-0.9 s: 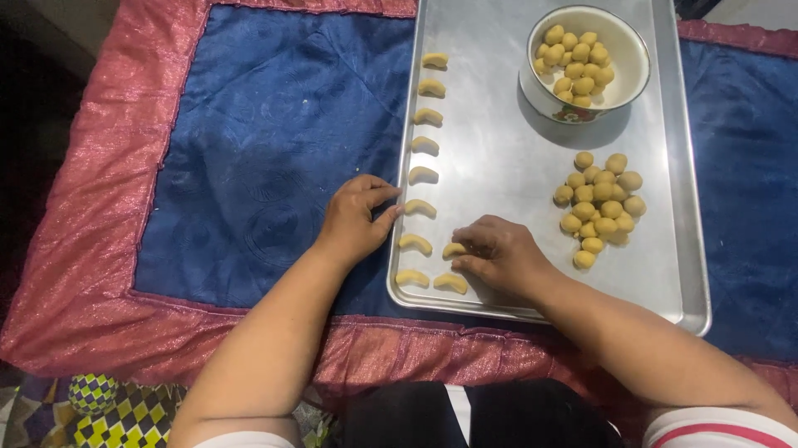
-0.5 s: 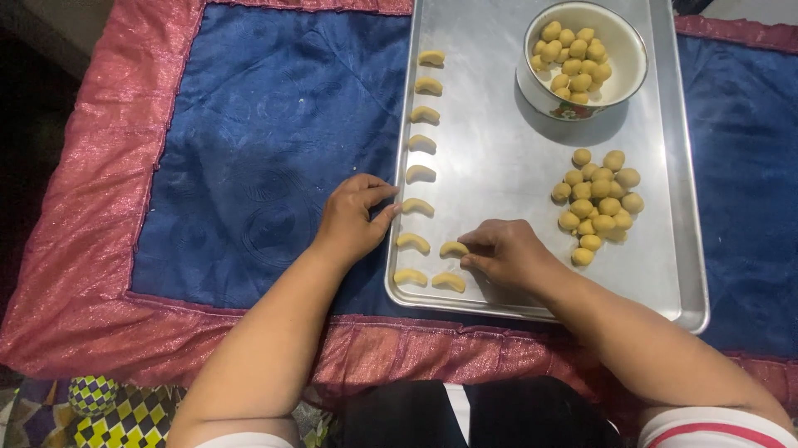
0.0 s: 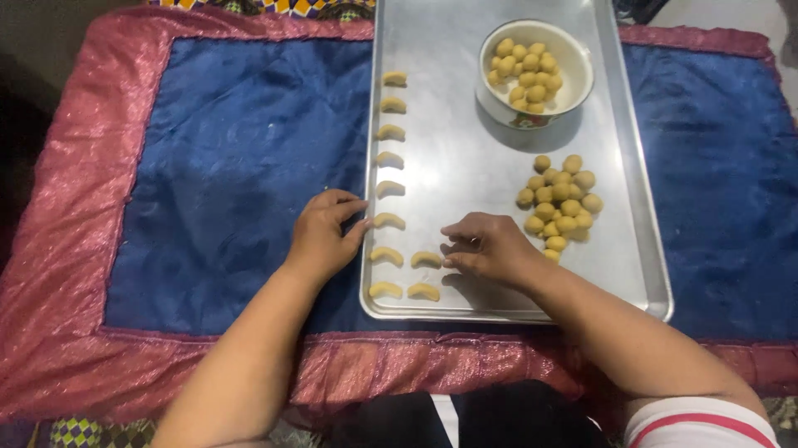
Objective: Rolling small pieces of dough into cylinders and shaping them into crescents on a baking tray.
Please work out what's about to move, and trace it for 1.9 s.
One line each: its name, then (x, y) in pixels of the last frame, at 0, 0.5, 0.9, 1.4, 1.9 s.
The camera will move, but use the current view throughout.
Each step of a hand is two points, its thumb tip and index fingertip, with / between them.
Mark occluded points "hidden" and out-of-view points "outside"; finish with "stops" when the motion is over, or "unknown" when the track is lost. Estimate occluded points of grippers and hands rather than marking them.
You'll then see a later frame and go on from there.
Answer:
white enamel bowl of dough balls: (535, 73) (535, 73) (539, 81) (534, 99) (526, 102)
left hand: (367, 226)/(366, 209) (459, 190)/(459, 162) (464, 173)/(458, 157) (462, 170)/(456, 155) (460, 166)/(456, 153)
right hand: (446, 263)/(445, 233) (531, 139)/(535, 111) (541, 136)/(526, 121) (542, 156)/(517, 144) (533, 166)/(514, 150)

